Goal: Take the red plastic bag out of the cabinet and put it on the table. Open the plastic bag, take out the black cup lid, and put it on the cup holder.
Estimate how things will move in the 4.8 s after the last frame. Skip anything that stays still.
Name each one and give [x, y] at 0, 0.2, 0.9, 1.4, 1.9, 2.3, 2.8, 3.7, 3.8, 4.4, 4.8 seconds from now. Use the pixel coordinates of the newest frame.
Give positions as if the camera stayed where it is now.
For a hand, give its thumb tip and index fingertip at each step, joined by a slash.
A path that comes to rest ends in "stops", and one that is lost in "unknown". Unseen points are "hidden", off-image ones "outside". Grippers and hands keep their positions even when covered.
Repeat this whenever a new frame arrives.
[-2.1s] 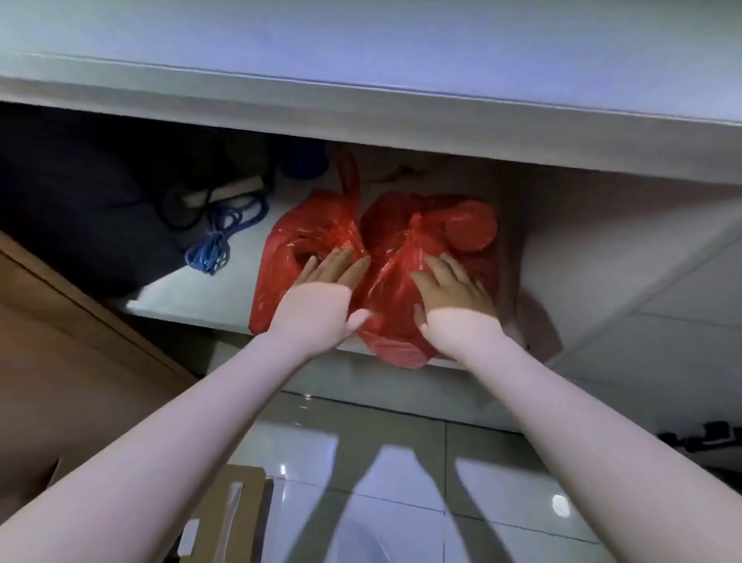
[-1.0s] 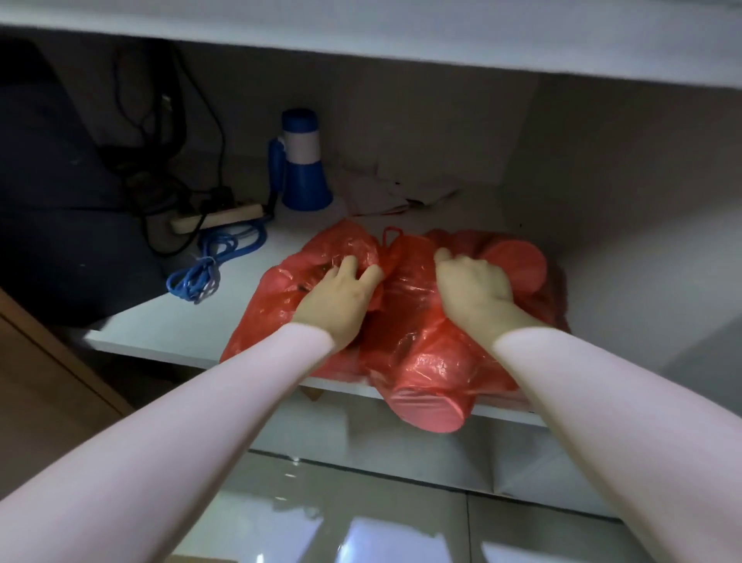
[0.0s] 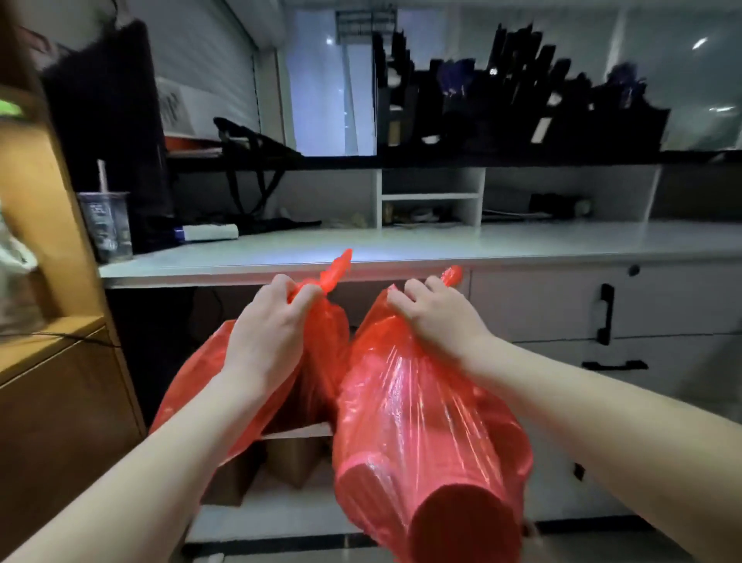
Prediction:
red plastic bag of lids: [278, 366] [258, 325] [329, 185] [386, 212] [401, 212] [404, 218] stops
red plastic bag of paper cups: [427, 424] [437, 354] [443, 207] [476, 201] [496, 221] [493, 225] [507, 209] [514, 210] [510, 211] [521, 209] [519, 203]
left hand: [289, 317]/[311, 295] [267, 234]/[290, 208] [359, 106]/[369, 95] [408, 154]/[416, 150] [467, 183]/[460, 161] [469, 212]/[458, 167] [499, 179]/[493, 164] [503, 179]/[508, 171] [485, 178]/[491, 170] [499, 175]/[498, 175] [483, 186]/[502, 182]
right hand: [410, 298]/[391, 283] [433, 206]/[414, 197] [463, 115]/[450, 108] [488, 133]/[477, 125] [472, 176]/[476, 169] [489, 181]/[489, 171] [508, 178]/[504, 174] [521, 184]/[515, 185] [534, 180]/[526, 181] [538, 186]/[524, 186] [568, 185]/[553, 192]

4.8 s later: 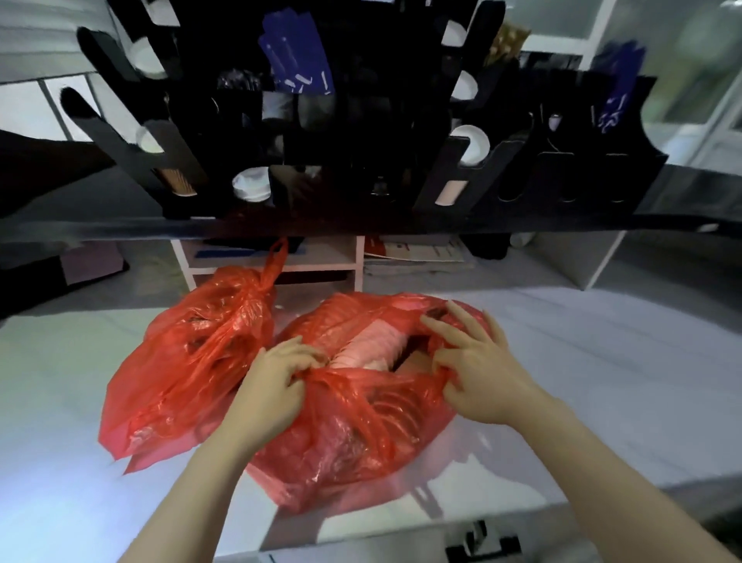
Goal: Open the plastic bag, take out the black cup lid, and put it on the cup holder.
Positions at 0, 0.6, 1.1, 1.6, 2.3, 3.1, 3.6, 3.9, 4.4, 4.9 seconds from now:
red plastic bag of lids: [188, 362] [188, 362] [188, 362] [188, 362] [186, 355] [202, 366] [184, 391] [185, 370] [179, 379] [204, 381]
red plastic bag of paper cups: [365, 395] [361, 405] [385, 370] [423, 337] [404, 330] stops
left hand: [291, 383]/[328, 377] [335, 401]/[334, 403] [346, 433]/[348, 356] [376, 339]/[369, 312] [221, 326]/[213, 275] [122, 317]/[124, 311] [173, 319]/[172, 295] [71, 314]/[85, 306] [126, 339]/[156, 311] [99, 323]/[118, 308]
right hand: [448, 383]/[427, 373] [410, 393]/[394, 372] [458, 365]/[442, 319] [429, 330]/[421, 309] [231, 324]/[224, 288] [279, 286]/[264, 272] [207, 318]/[190, 300] [274, 285]/[266, 278] [237, 324]/[207, 296] [279, 388]/[265, 364]

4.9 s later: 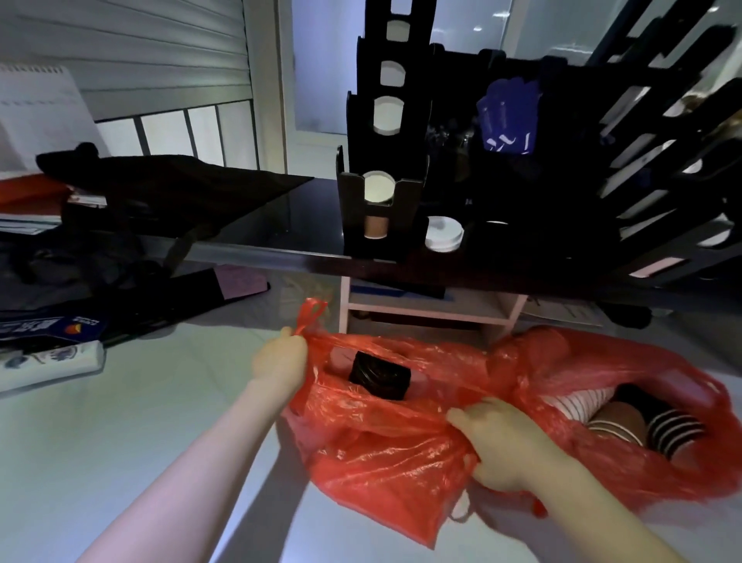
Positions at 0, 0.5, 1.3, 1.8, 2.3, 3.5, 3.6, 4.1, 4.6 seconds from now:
red plastic bag of lids: [383, 430] [385, 442] [386, 444] [373, 457] [379, 454] [452, 368] stops
stack of black cup lids: [380, 375] [380, 375] [404, 346] [386, 368] [386, 372] [516, 226] [522, 204] [498, 171] [468, 175]
left hand: [290, 352]/[299, 338] [382, 376]/[384, 331] [366, 430]/[352, 360] [341, 440]/[326, 372] [344, 414]/[336, 391] [434, 272]/[422, 239] [440, 254]/[433, 222] [455, 238]/[457, 220] [446, 249]/[448, 227]
right hand: [472, 456]/[448, 424] [414, 392]/[413, 343] [378, 378]/[381, 327] [361, 411]/[344, 347] [369, 392]/[365, 335] [475, 272]/[518, 207] [485, 251]/[529, 184] [503, 198]/[495, 138] [449, 210]/[456, 148]

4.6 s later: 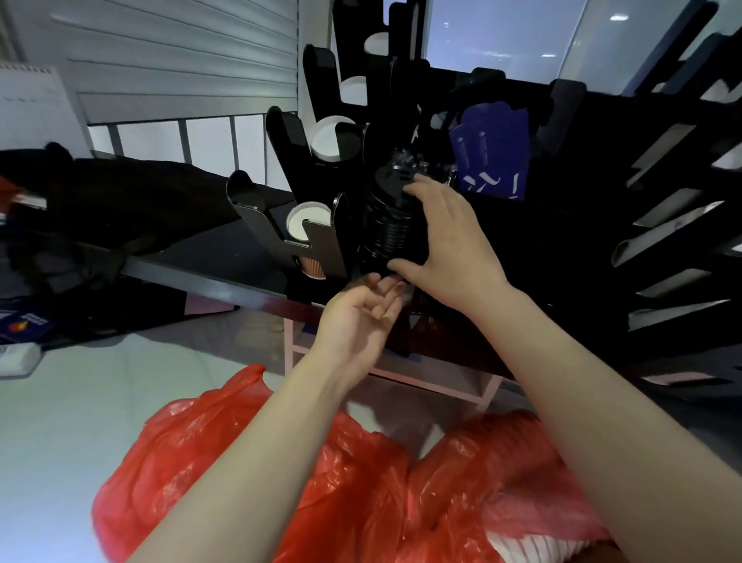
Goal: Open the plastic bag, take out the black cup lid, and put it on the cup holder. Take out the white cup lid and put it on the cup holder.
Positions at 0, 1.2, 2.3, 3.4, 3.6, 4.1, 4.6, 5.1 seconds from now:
red plastic bag of lids: [307, 488] [307, 488] [242, 539] [260, 489] [264, 489] [288, 481] [286, 494] [270, 514]
stack of black cup lids: [392, 223] [393, 244] [405, 247] stops
stack of white cup lids: hidden hidden hidden [233, 456] [242, 456] [254, 450] [255, 451] [227, 454]
left hand: [383, 308]/[385, 281] [353, 329]/[369, 300] [216, 491]/[214, 409] [166, 489]/[198, 428] [188, 463]/[217, 422] [219, 490]/[240, 411] [220, 489]/[236, 417] [216, 450]/[219, 392]
right hand: [393, 260]/[407, 184] [401, 251]/[408, 193] [234, 477]/[235, 463] [228, 463]/[249, 423] [251, 482]/[252, 423] [239, 485]/[256, 428] [237, 475]/[266, 432] [201, 458]/[229, 425]

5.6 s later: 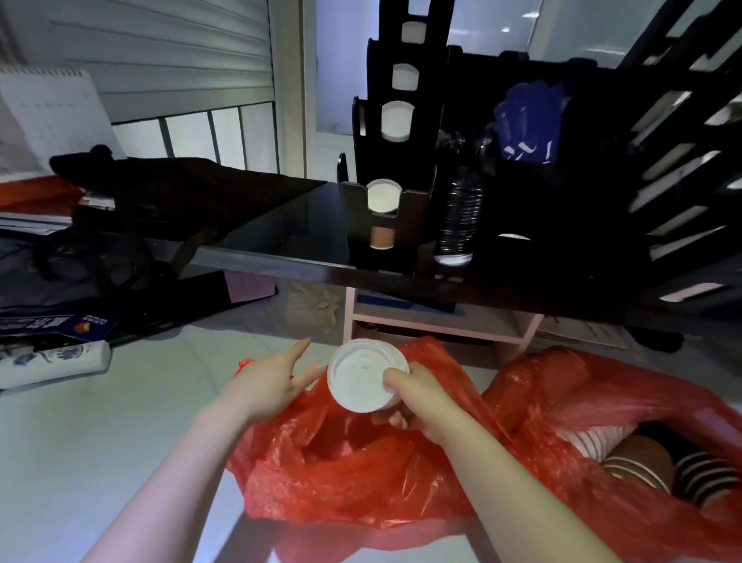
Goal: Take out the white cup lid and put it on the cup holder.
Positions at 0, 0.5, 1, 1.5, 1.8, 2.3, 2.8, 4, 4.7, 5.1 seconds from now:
stack of white cup lids: [368, 375] [395, 337] [429, 333] [484, 301] [491, 290] [511, 277] [526, 207] [526, 220] [520, 232] [520, 232]
left hand: [323, 362]/[310, 330] [335, 322]/[338, 322] [416, 328]/[404, 296] [461, 306]/[460, 273] [469, 295]/[465, 265] [488, 298]/[478, 258] [470, 273]/[470, 243] [474, 286]/[478, 254] [462, 294]/[456, 252] [459, 280]/[466, 266]
right hand: [386, 383]/[380, 371] [409, 349]/[406, 336] [430, 344]/[435, 309] [484, 313]/[496, 268] [492, 305]/[505, 250] [509, 300]/[521, 245] [543, 233]/[533, 190] [541, 220]/[530, 203] [454, 213]/[460, 146] [457, 233]/[454, 165]

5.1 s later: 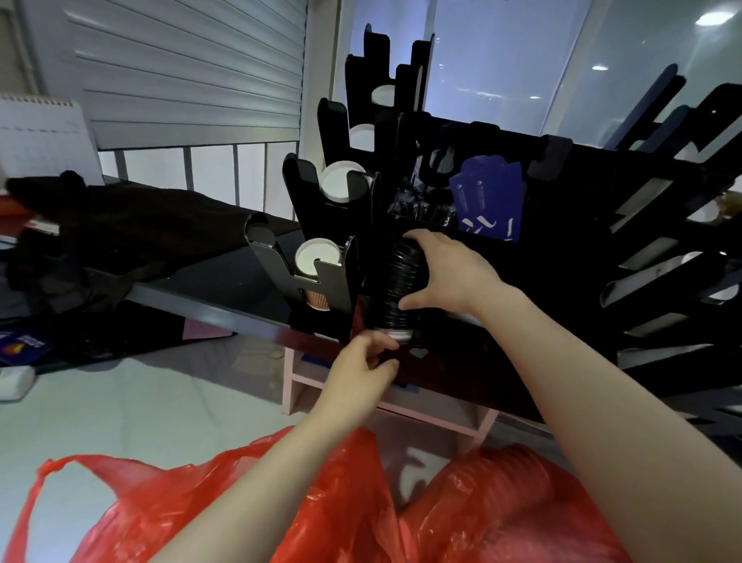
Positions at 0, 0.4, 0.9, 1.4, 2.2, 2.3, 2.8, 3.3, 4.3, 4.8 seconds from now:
stack of black cup lids: [400, 282] [403, 279] [409, 266] [408, 265] [406, 265] [404, 266] [408, 263] [414, 259] [425, 240] [523, 410]
left hand: [393, 359]/[400, 346] [362, 337]/[365, 328] [368, 320]/[388, 309] [381, 314]/[393, 307] [384, 312]/[396, 305] [387, 307]/[399, 304] [389, 297]/[402, 297] [397, 288]/[409, 287] [403, 284]/[415, 280] [474, 437]/[480, 442]
right hand: [398, 305]/[405, 231] [396, 306]/[410, 232] [404, 288]/[425, 218] [402, 296]/[417, 216] [399, 290]/[406, 222] [397, 291]/[405, 222] [399, 288]/[411, 220] [399, 284]/[418, 217] [426, 282]/[463, 199] [513, 453]/[583, 387]

